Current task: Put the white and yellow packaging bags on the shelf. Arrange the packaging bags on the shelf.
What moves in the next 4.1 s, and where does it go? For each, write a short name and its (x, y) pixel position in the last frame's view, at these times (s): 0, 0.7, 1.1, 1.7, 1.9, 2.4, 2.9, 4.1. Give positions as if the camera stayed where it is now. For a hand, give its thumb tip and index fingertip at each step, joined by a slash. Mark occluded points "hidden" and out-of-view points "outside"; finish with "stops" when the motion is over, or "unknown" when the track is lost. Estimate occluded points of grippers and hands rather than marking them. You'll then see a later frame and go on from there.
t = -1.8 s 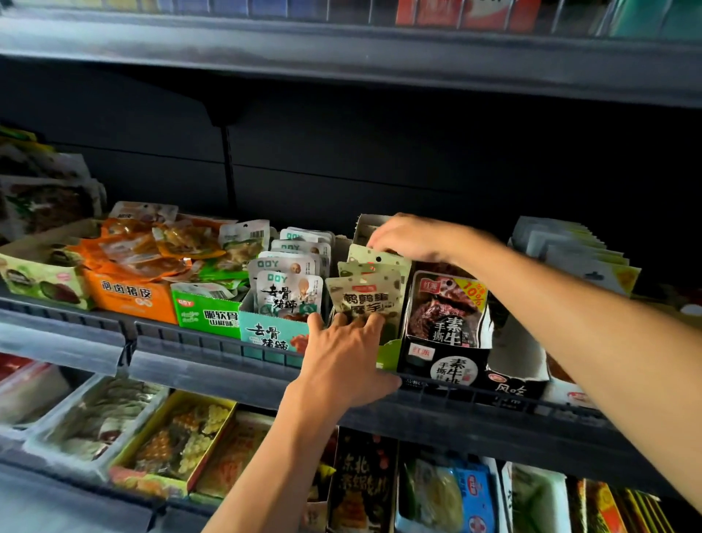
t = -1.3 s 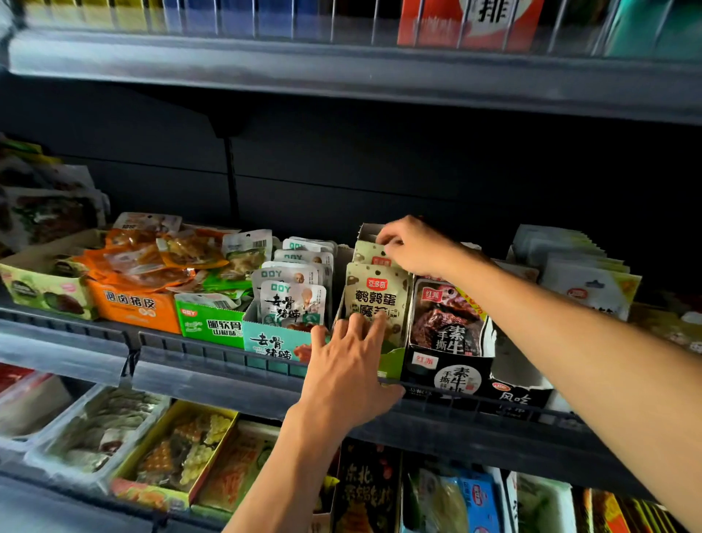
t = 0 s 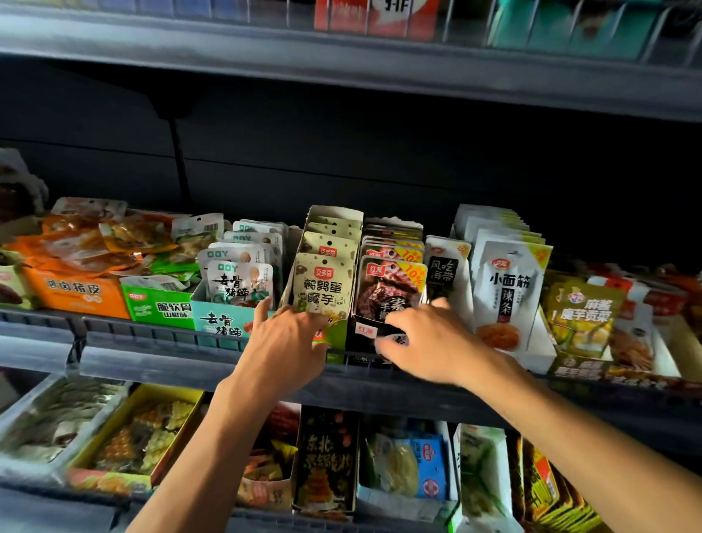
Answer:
white and yellow gluten snack bag: (508, 292) (508, 292) (508, 292) (542, 311) (522, 289) (543, 299) stops
left hand: (325, 337)/(329, 325) (367, 337)/(367, 305) (389, 345)/(388, 329) (567, 351)/(577, 345) (556, 321)/(571, 308) (593, 328)/(590, 278) (594, 339)/(581, 285) (639, 325)/(633, 301)
right hand: (374, 334)/(400, 350) (368, 338)/(384, 348) (485, 321)/(487, 336) (575, 369)/(562, 352) (598, 386)/(584, 343) (607, 373)/(595, 353) (593, 367)/(592, 363) (650, 388)/(640, 380)

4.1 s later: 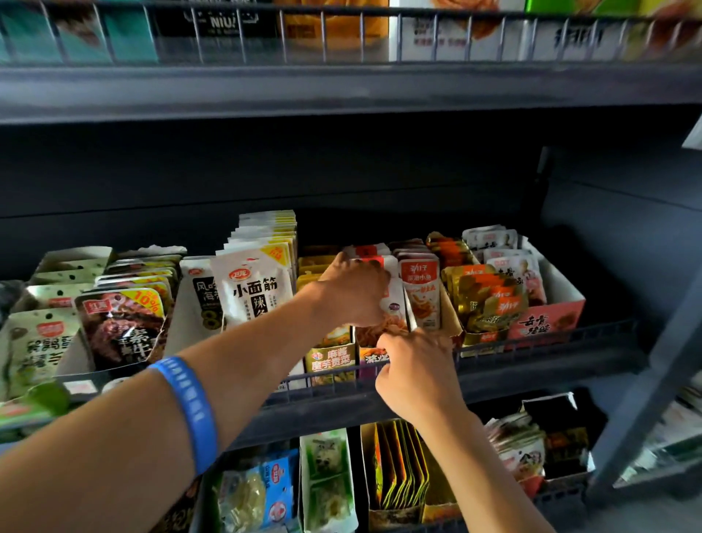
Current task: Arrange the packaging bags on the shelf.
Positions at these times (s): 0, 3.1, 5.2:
left hand: (383, 301)/(384, 278) (466, 243)/(453, 243) (425, 314)/(417, 310)
right hand: (385, 362)/(377, 356) (466, 356)/(465, 334) (438, 352)/(425, 341)

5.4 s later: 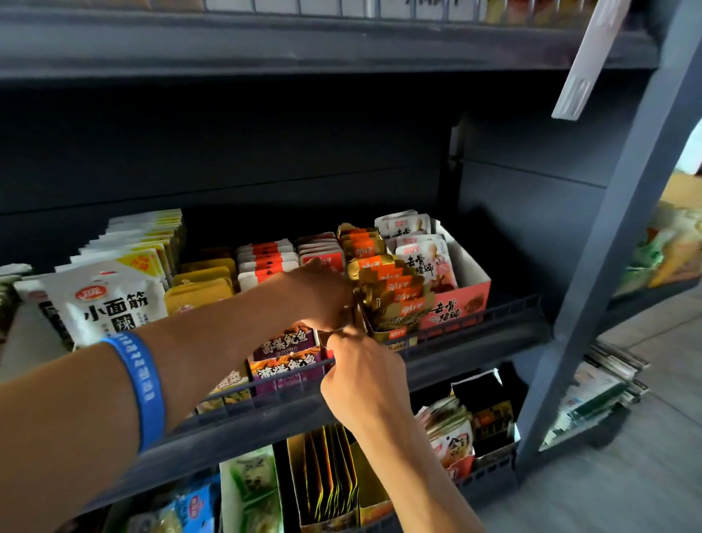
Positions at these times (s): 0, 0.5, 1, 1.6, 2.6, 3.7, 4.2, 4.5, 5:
white and pink snack bag: (427, 265) (427, 265) (427, 265) (431, 265) (425, 255) (421, 249) (415, 259) (412, 261) (427, 259)
left hand: (334, 306)/(332, 301) (415, 266)/(414, 248) (441, 263)/(426, 254) (434, 260)/(421, 242) (417, 230)/(419, 217) (408, 262)/(425, 208) (411, 234)/(405, 202) (416, 230)/(404, 220) (438, 215)/(421, 224)
right hand: (338, 352)/(327, 346) (448, 306)/(449, 269) (437, 317)/(429, 292) (439, 295)/(430, 291) (438, 293)/(442, 296) (407, 264)/(427, 225) (419, 272)/(419, 263) (423, 282)/(417, 271) (434, 270)/(437, 240)

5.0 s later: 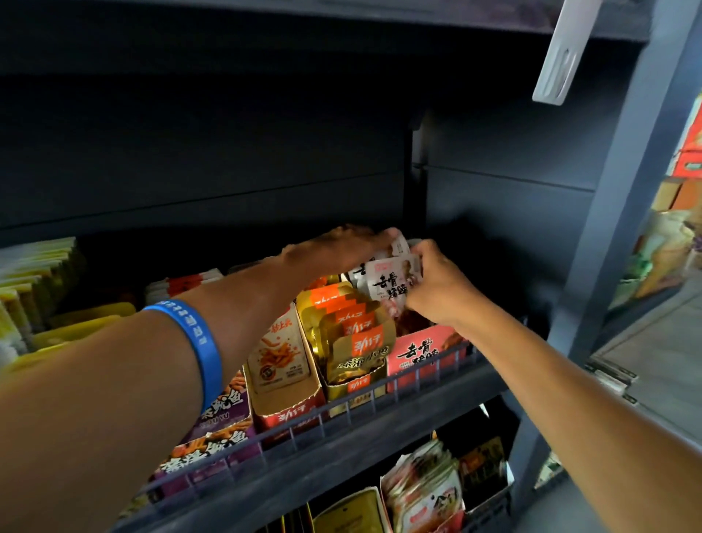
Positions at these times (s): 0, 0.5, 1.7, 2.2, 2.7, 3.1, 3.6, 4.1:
left hand: (401, 230)/(385, 241) (384, 251)/(379, 236) (373, 298)/(374, 218) (390, 291)/(368, 219) (353, 245)/(359, 231) (362, 246)/(359, 241) (359, 247)/(352, 233) (255, 355)/(272, 332)
right hand: (402, 296)/(404, 259) (405, 307)/(405, 248) (405, 293)/(414, 245) (410, 311)/(404, 274) (405, 318)/(410, 300) (407, 316)/(403, 275) (414, 319)/(412, 284) (401, 389)/(387, 374)

